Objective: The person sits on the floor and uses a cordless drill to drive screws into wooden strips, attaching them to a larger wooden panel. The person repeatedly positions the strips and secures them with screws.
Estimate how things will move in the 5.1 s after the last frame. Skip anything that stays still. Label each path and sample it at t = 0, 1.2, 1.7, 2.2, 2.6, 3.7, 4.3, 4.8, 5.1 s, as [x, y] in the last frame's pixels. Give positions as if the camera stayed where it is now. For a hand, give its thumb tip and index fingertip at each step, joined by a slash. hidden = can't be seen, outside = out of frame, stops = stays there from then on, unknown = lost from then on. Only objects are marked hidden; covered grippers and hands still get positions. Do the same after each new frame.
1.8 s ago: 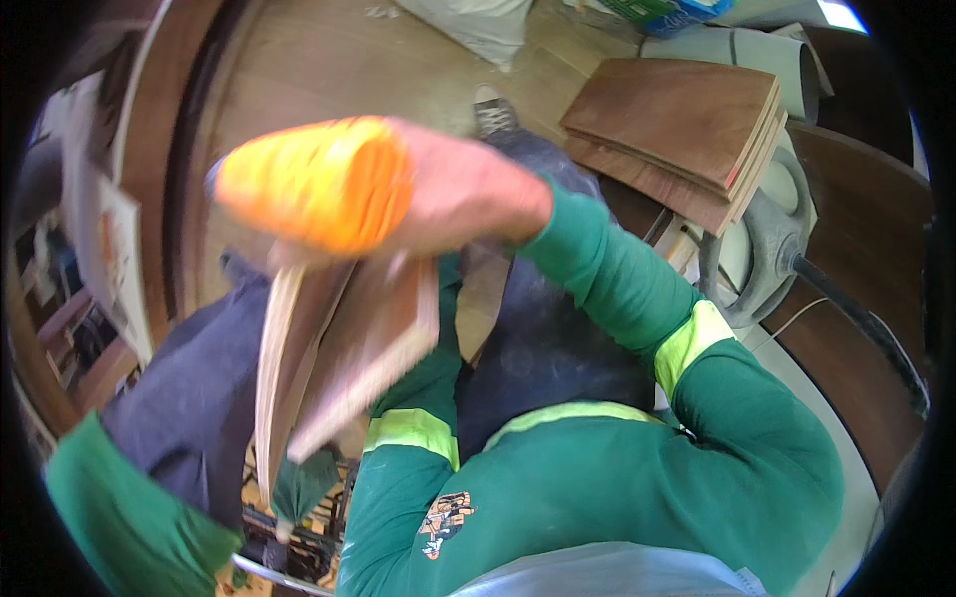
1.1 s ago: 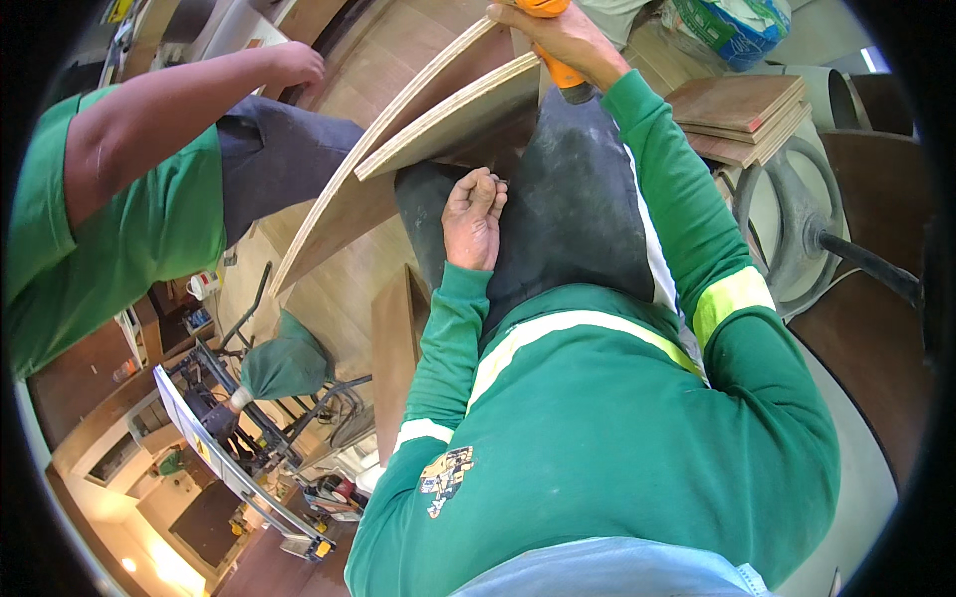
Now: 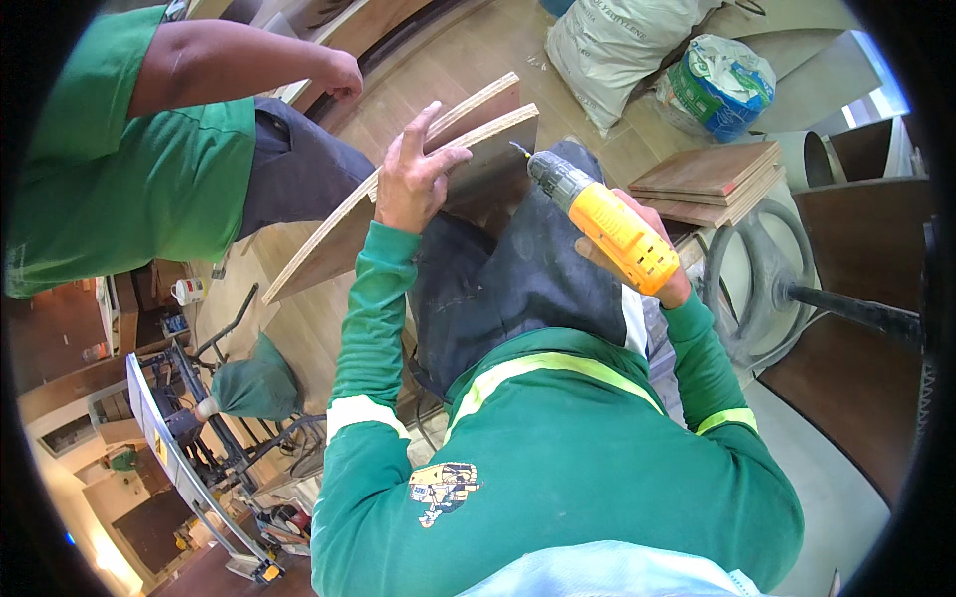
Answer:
orange cordless drill: [609, 227] [541, 196] [537, 200] [542, 201] [532, 210] [515, 222] [509, 208] stops
smaller plywood panel: [481, 167] [470, 143] [473, 132] [476, 127] [480, 126] [484, 127] [482, 121] stops
larger plywood panel: [341, 242] [325, 230] [320, 234] [320, 233] [318, 236] [322, 221] stops
dark screw: [517, 146] [444, 119] [437, 122] [442, 126] [453, 130] [456, 146] [446, 132] stops
left hand: [451, 162]/[466, 154] [435, 123]/[434, 104] [439, 131]/[433, 110] [441, 131]/[442, 118] [448, 138]/[453, 122] [451, 149]/[461, 134] [437, 134]/[447, 120] stops
right hand: [577, 247]/[586, 212] [505, 215]/[506, 205] [499, 222]/[503, 210] [504, 223]/[505, 208] [496, 231]/[508, 214] [482, 236]/[484, 234] [475, 225]/[478, 215] stops

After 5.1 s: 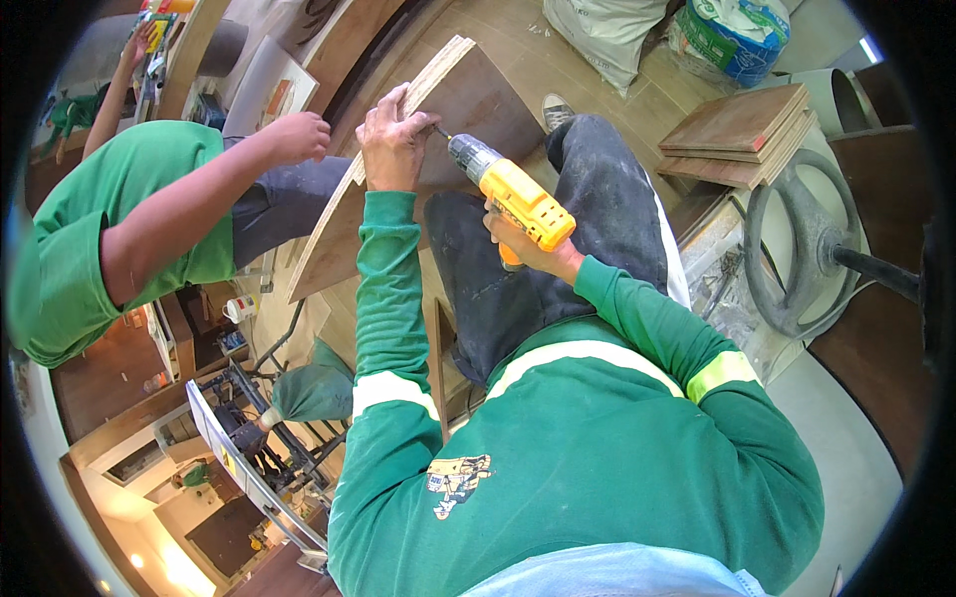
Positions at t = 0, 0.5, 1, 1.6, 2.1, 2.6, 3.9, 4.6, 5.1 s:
orange cordless drill: [517, 196] [517, 196] [517, 195] [512, 195] [572, 129] [551, 80] [542, 89] [566, 101] [571, 97]
smaller plywood panel: [475, 110] [479, 110] [480, 109] [477, 108] [466, 123] [459, 122] [448, 131] [448, 125] [447, 119]
left hand: [431, 129]/[436, 118] [432, 128]/[437, 116] [432, 128]/[439, 116] [434, 129]/[440, 117] [429, 125]/[422, 97] [395, 150]/[391, 117] [395, 144]/[390, 113] [385, 135]/[380, 103] [388, 131]/[371, 98]
right hand: [486, 227]/[486, 209] [488, 225]/[490, 213] [486, 223]/[489, 211] [484, 224]/[487, 212] [534, 155]/[540, 136] [531, 98]/[537, 95] [528, 112]/[536, 91] [544, 113]/[548, 108] [545, 112]/[549, 104]

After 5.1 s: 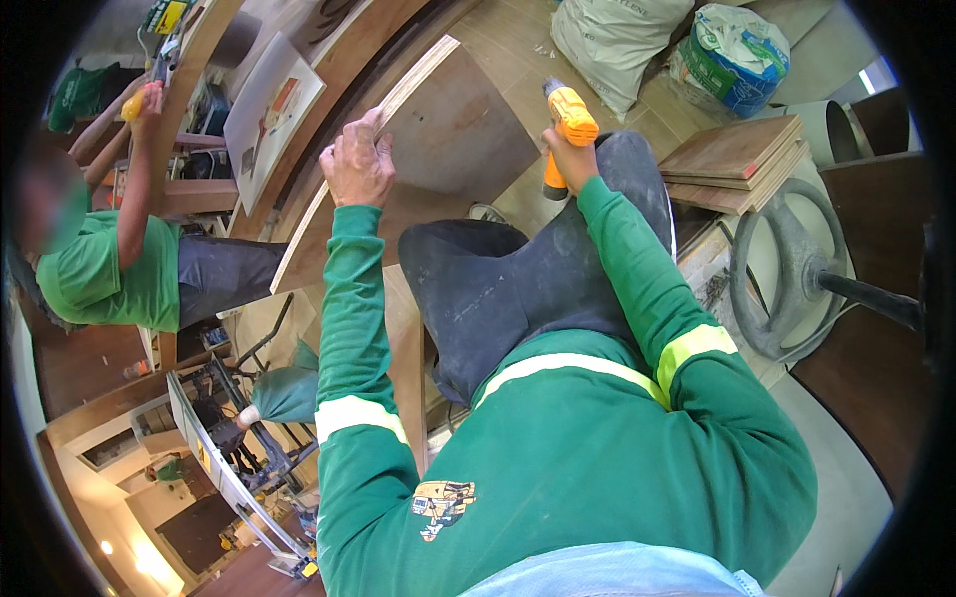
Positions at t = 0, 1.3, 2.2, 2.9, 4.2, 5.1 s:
orange cordless drill: [569, 118] [493, 171] [486, 174] [471, 171] [694, 318] [688, 349]
larger plywood panel: [314, 242] [316, 241] [328, 241] [325, 240] [368, 224] [366, 228]
left hand: [390, 139]/[376, 105] [389, 105]/[374, 101] [391, 103]/[376, 99] [390, 101]/[375, 97] [379, 143]/[350, 121] [402, 140]/[358, 114]
right hand: [543, 132]/[547, 124] [471, 202]/[474, 185] [472, 191]/[475, 164] [473, 181]/[475, 157] [714, 322]/[717, 306] [709, 295]/[722, 293]

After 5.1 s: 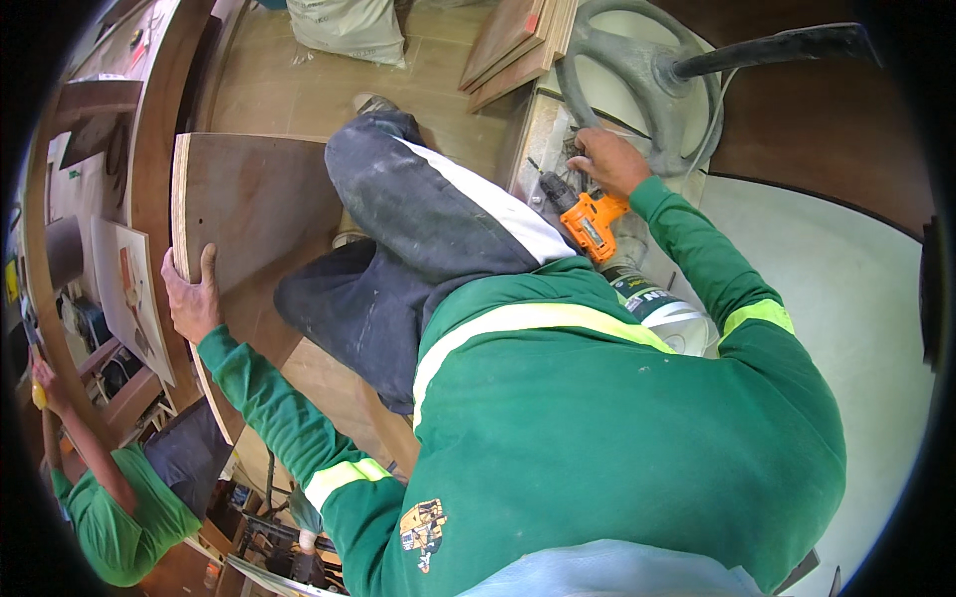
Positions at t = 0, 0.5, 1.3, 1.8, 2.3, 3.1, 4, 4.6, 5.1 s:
orange cordless drill: [589, 221] [589, 221] [589, 221] [589, 221] [593, 213] [400, 45] [303, 80] [288, 176] [234, 258]
smaller plywood panel: [251, 206] [263, 203] [262, 210] [262, 210] [262, 210] [262, 210] [263, 230] [273, 268] [257, 321]
larger plywood panel: [251, 328] [264, 336] [263, 353] [263, 353] [263, 353] [263, 353] [268, 350] [246, 402] [274, 440]
dark screw: hidden hidden [559, 138] [488, 185] hidden hidden hidden hidden hidden
left hand: [209, 246]/[169, 250] [223, 261]/[174, 254] [357, 222]/[342, 196] [481, 185]/[484, 177] [315, 273]/[312, 271] [228, 296]/[216, 298] [252, 135]/[251, 127] [210, 292]/[208, 273] [213, 386]/[199, 389]
right hand: [575, 162]/[587, 150] [582, 154]/[586, 147] [568, 139]/[566, 148] [512, 187]/[509, 187] [627, 227]/[597, 185] [384, 91]/[379, 79] [285, 117]/[292, 105] [302, 216]/[270, 190] [248, 271]/[231, 252]

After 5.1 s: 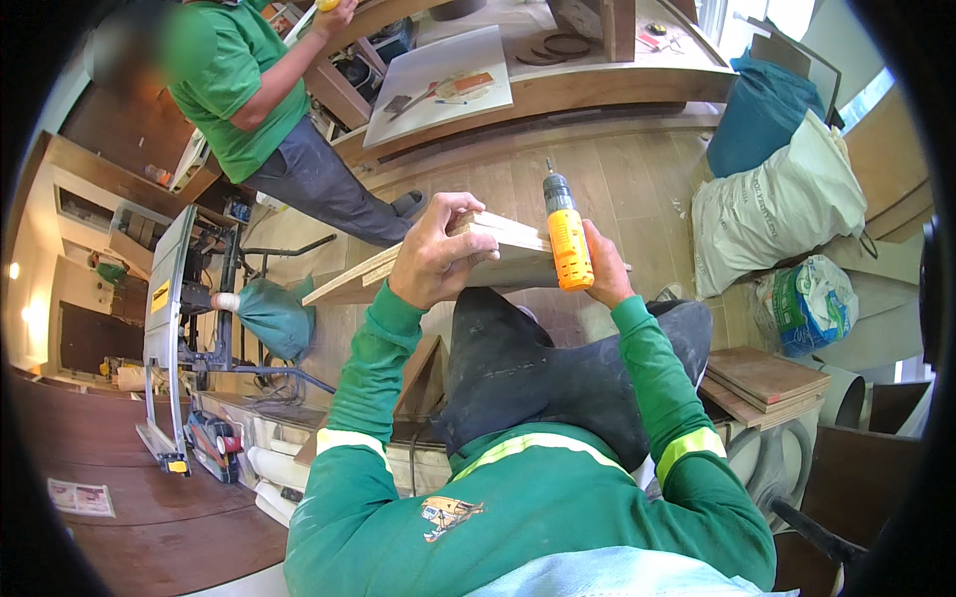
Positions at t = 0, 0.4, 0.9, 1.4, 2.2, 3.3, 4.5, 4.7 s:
orange cordless drill: [566, 239] [585, 231] [537, 236] [425, 239] [414, 272] [661, 242] [688, 241] [691, 243]
smaller plywood panel: [508, 266] [517, 254] [562, 266] [549, 249] [553, 266] [510, 273] [520, 271] [541, 267]
larger plywood panel: [358, 279] [506, 203] [487, 230] [548, 216] [545, 235] [511, 243] [502, 252] [522, 247]
left hand: [486, 252]/[494, 244] [477, 229]/[465, 214] [414, 251]/[415, 245] [355, 255]/[360, 250] [357, 280]/[359, 275] [361, 291]/[357, 291] [361, 288]/[355, 288] [502, 273]/[506, 267]
right hand: [561, 257]/[574, 237] [590, 249]/[604, 228] [570, 250]/[565, 220] [453, 245]/[451, 229] [437, 272]/[437, 265] [637, 229]/[647, 234] [655, 231]/[659, 225] [661, 232]/[661, 225]

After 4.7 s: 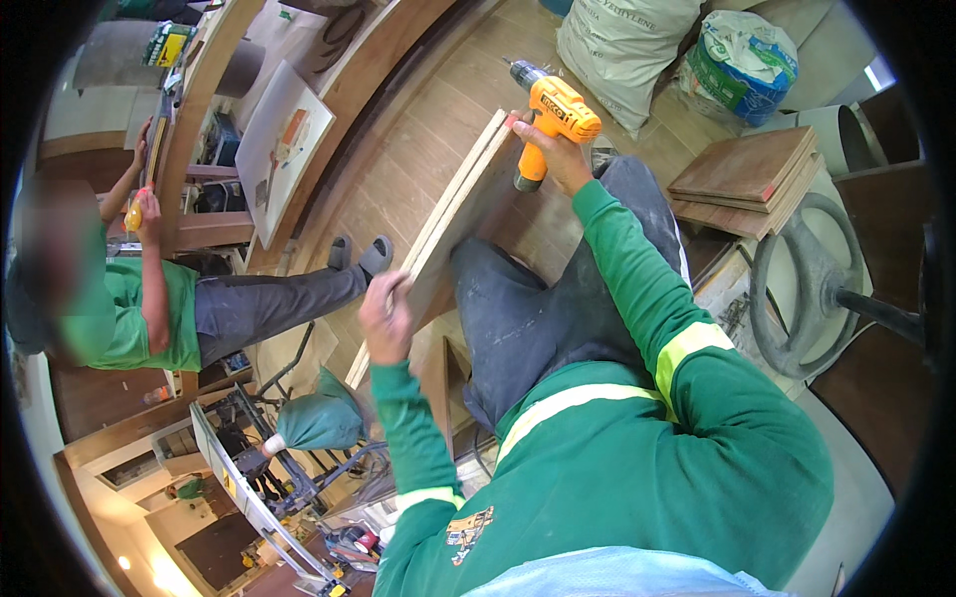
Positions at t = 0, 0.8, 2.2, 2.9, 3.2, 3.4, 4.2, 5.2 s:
orange cordless drill: [556, 107] [576, 148] [555, 159] [501, 90] [491, 90] [490, 88] [471, 99] [473, 96]
smaller plywood panel: [448, 239] [485, 204] [490, 202] [479, 201] [475, 201] [478, 197] [451, 227] [440, 228]
larger plywood panel: [433, 224] [467, 149] [466, 142] [461, 143] [460, 142] [462, 141] [429, 204] [431, 194]
left hand: [407, 284]/[405, 276] [486, 187]/[485, 179] [480, 184]/[480, 175] [473, 187]/[476, 179] [474, 184]/[475, 176] [470, 186]/[471, 177] [522, 182]/[522, 175] [503, 152]/[507, 158]
right hand: [518, 124]/[517, 115] [533, 167]/[538, 158] [519, 173]/[526, 171] [482, 122]/[480, 106] [487, 124]/[478, 89] [490, 124]/[479, 84] [486, 128]/[475, 103] [486, 127]/[472, 101]

